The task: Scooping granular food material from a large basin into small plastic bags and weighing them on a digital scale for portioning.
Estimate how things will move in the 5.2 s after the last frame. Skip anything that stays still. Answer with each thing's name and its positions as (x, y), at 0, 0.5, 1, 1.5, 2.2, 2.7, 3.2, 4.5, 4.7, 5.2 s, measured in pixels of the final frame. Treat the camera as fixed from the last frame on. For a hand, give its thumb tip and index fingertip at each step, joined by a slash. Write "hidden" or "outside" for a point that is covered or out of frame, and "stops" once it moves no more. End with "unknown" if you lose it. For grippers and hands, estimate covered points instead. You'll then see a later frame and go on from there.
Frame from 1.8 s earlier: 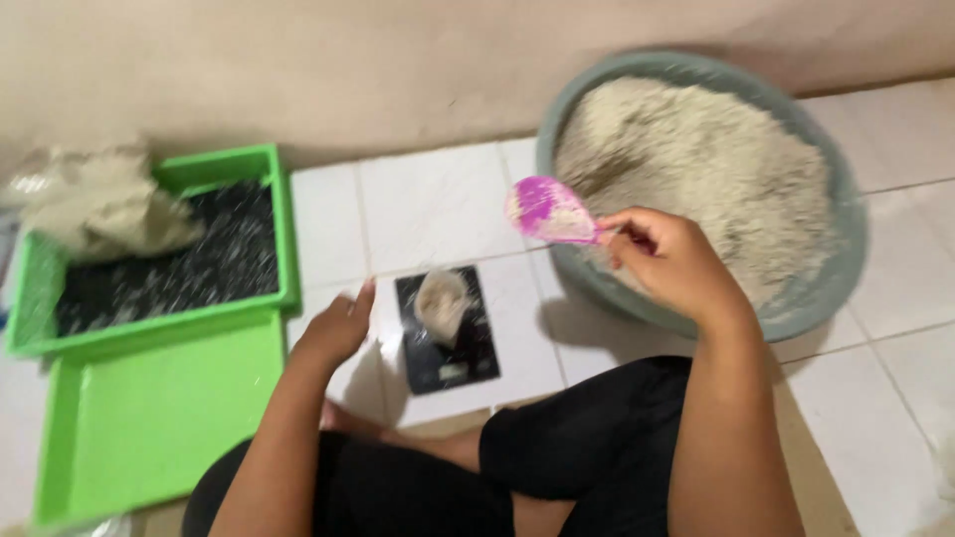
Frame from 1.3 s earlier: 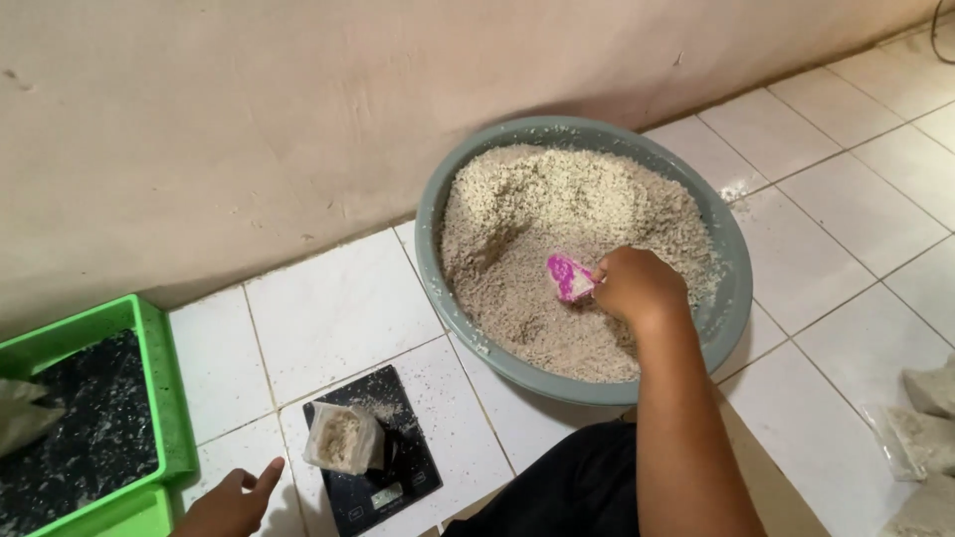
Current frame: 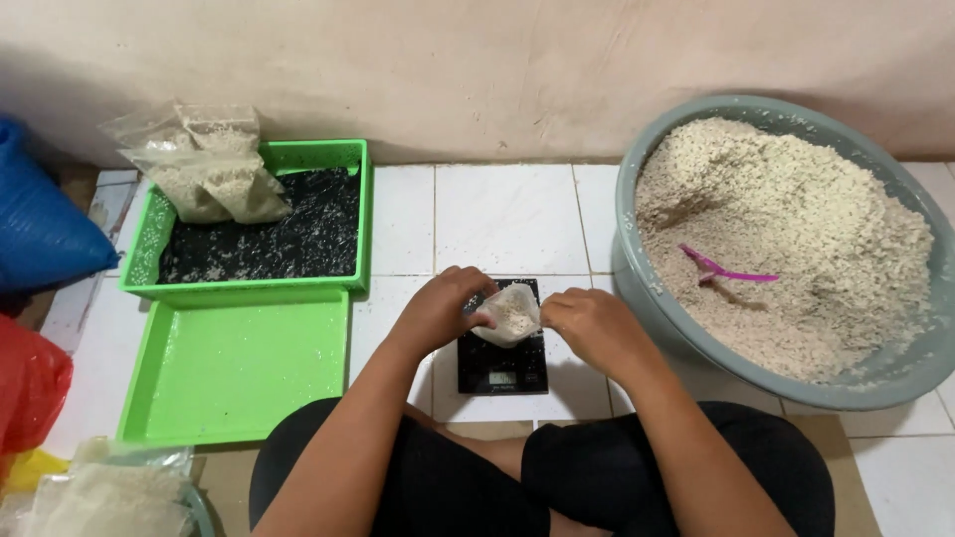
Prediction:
left hand: (490, 326)/(492, 296) (494, 318)/(493, 309) (503, 327)/(502, 310) (503, 325)/(502, 320) (489, 316)/(484, 312) (505, 325)/(506, 312) (507, 323)/(502, 315) (509, 322)/(503, 316) (505, 320)/(503, 314) (493, 321)/(493, 315)
right hand: (546, 317)/(553, 329) (557, 346)/(556, 297) (526, 325)/(526, 316) (527, 320)/(532, 323) (553, 319)/(555, 323) (530, 323)/(533, 323) (526, 321)/(529, 322) (523, 316)/(525, 321) (523, 317)/(527, 320) (537, 314)/(543, 321)

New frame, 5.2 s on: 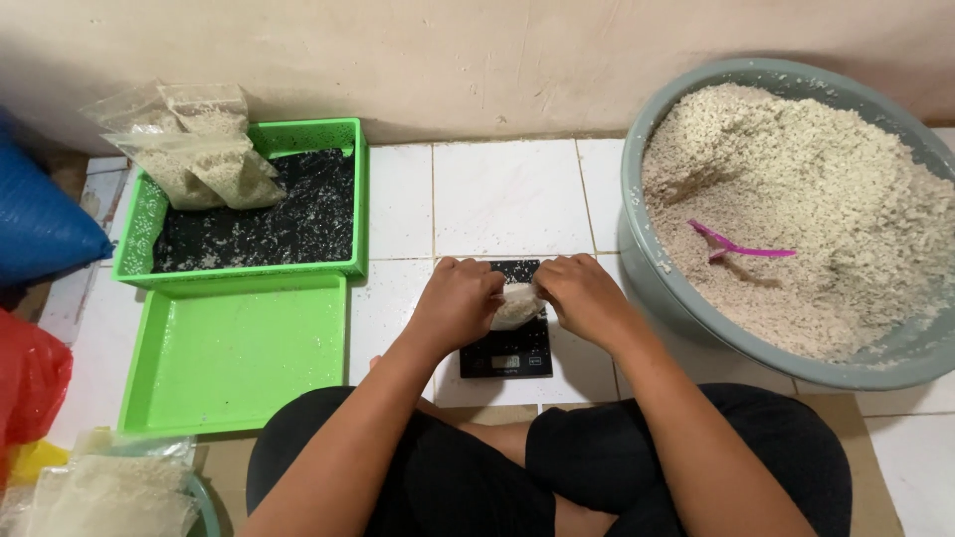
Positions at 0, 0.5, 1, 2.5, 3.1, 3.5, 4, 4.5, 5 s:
small clear bag of grains: (516, 306) (512, 303) (353, 170) (278, 135) stops
left hand: (494, 302)/(494, 296) (491, 296)/(491, 287) (328, 133)/(330, 133) (292, 165)/(287, 188) (250, 453)/(234, 426) outside outside outside outside
right hand: (540, 294)/(546, 301) (574, 271)/(580, 253) (574, 275)/(574, 256) (557, 312)/(555, 292) (551, 319)/(552, 310) (551, 333)/(556, 324) (549, 335)/(553, 324) (549, 341)/(551, 331) (547, 341)/(549, 331)

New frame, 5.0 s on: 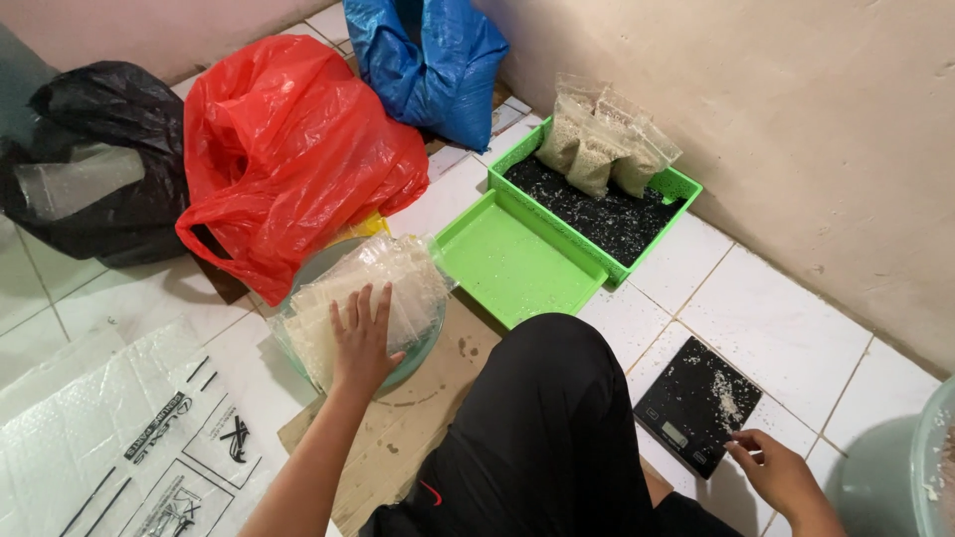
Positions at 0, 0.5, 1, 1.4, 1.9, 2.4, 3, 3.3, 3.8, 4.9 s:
small clear zip bag: hidden (383, 290) (531, 180) (848, 310) (837, 369) (834, 376) (923, 417) (909, 425) (883, 419) (908, 432)
left hand: (402, 355)/(387, 285) (398, 325)/(347, 273) (565, 213)/(502, 132) (841, 353)/(858, 249) (799, 398)/(860, 333) (810, 423)/(859, 340) (926, 451)/(951, 389) (923, 460)/(943, 401) (901, 455)/(918, 387) (904, 474)/(952, 402)
right hand: (730, 443)/(730, 440) (727, 442)/(729, 439) (750, 430)/(751, 425) (890, 428)/(886, 415) (848, 389)/(857, 389) (828, 385)/(834, 386) outside outside outside outside

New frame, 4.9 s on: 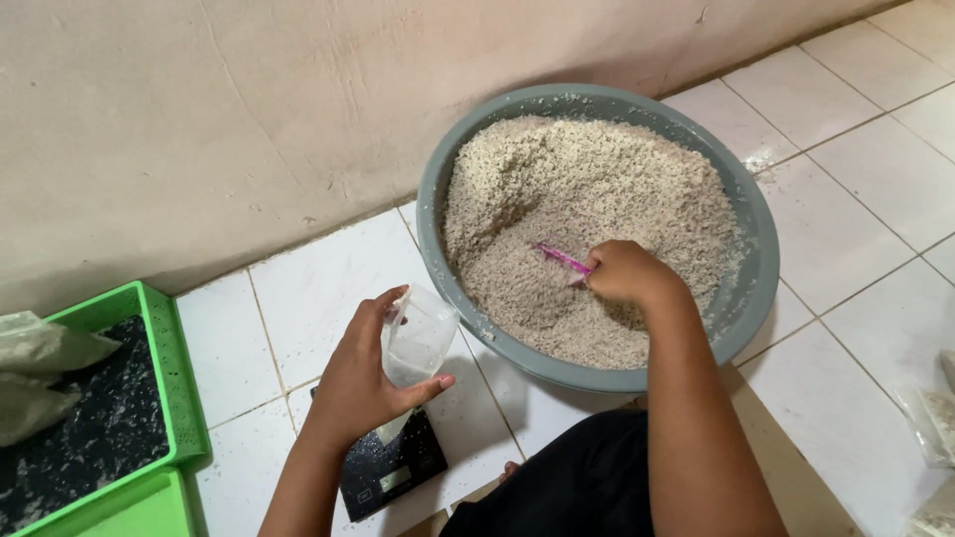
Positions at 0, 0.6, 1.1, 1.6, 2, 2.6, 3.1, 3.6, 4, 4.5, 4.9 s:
pink plastic scoop: (566, 261) (558, 295) (576, 263) (566, 270) (525, 275) (519, 245) (523, 228) (500, 217) (551, 203) (522, 297) (517, 340)
small clear zip bag: (416, 351) (430, 383) (468, 325) (493, 292) (492, 299) (486, 275) (484, 263) (478, 261) (472, 262) (441, 351) (409, 337)
left hand: (451, 384)/(406, 289) (461, 409)/(428, 320) (505, 365)/(458, 278) (524, 335)/(479, 246) (514, 325)/(468, 245) (517, 290)/(456, 215) (515, 280)/(450, 213) (512, 266)/(433, 213) (504, 273)/(431, 211) (476, 377)/(417, 300) (447, 361)/(389, 283)
right hand: (602, 286)/(592, 293) (571, 301)/(577, 303) (606, 268)/(603, 279) (593, 261)/(612, 288) (557, 285)/(570, 314) (561, 267)/(563, 292) (559, 250)/(562, 254) (542, 237)/(546, 233) (592, 230)/(590, 225) (536, 269)/(543, 254) (435, 350)/(443, 349)

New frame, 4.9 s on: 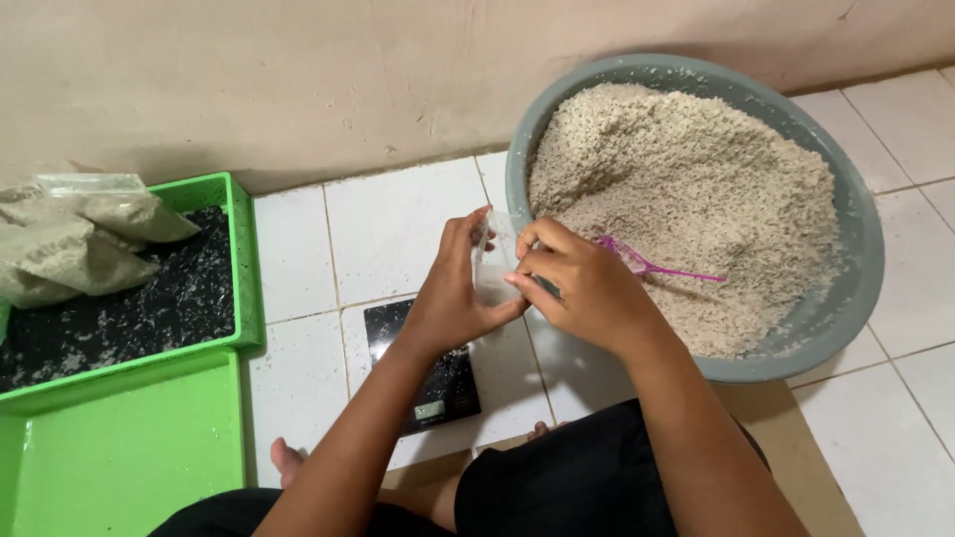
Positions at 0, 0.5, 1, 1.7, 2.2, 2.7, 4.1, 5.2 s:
pink plastic scoop: (645, 264) (645, 264) (645, 264) (631, 258) (618, 228) (632, 255) (620, 264) (630, 191)
small clear zip bag: (495, 265) (499, 244) (506, 253) (516, 263) (523, 273) (540, 279) (535, 294) (525, 256)
left hand: (524, 299)/(485, 210) (547, 307)/(459, 190) (554, 302)/(471, 218) (535, 300)/(500, 228) (539, 312)/(512, 236) (555, 315)/(529, 239) (544, 331)/(530, 249) (539, 292)/(499, 222)
right hand: (521, 283)/(528, 284) (533, 242)/(540, 253) (524, 255)/(534, 264) (645, 275)/(646, 277) (634, 263)/(627, 254) (658, 259)/(643, 266) (642, 260)/(653, 279) (685, 231)/(671, 225)

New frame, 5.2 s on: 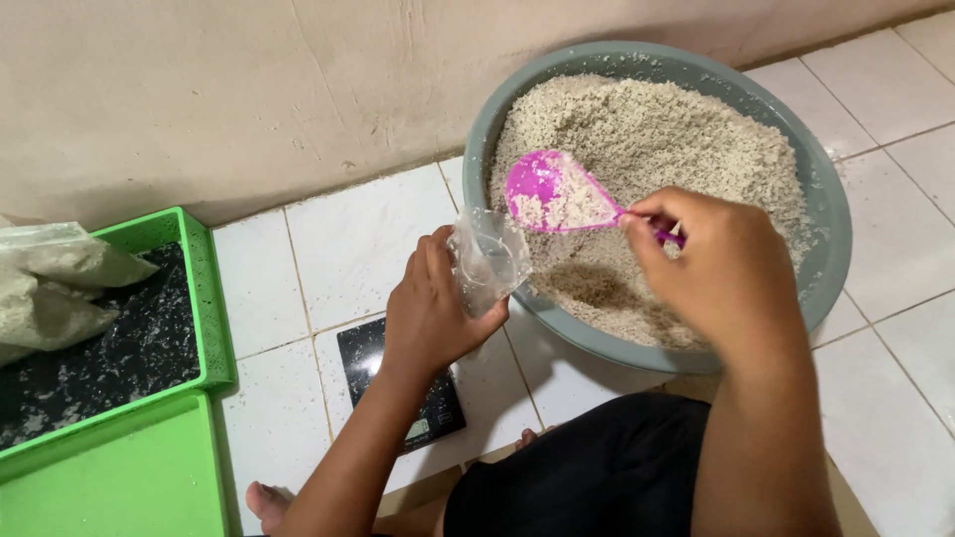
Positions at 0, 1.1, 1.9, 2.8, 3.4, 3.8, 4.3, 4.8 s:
pink plastic scoop: (567, 198) (582, 263) (563, 242) (503, 248) (614, 295) (581, 277) (609, 222) (543, 240)
small clear zip bag: (486, 265) (497, 294) (497, 305) (482, 279) (492, 280) (501, 287) (503, 294) (492, 291)
left hand: (505, 301)/(455, 234) (509, 336)/(480, 245) (506, 339)/(483, 250) (501, 307)/(447, 224) (504, 320)/(463, 225) (514, 330)/(476, 232) (517, 333)/(479, 242) (508, 320)/(467, 236)
right hand: (640, 228)/(626, 222) (614, 260)/(618, 270) (614, 241)/(629, 258) (562, 278)/(569, 298) (638, 298)/(649, 303) (605, 271)/(607, 278) (648, 240)/(655, 246) (596, 249)/(601, 269)

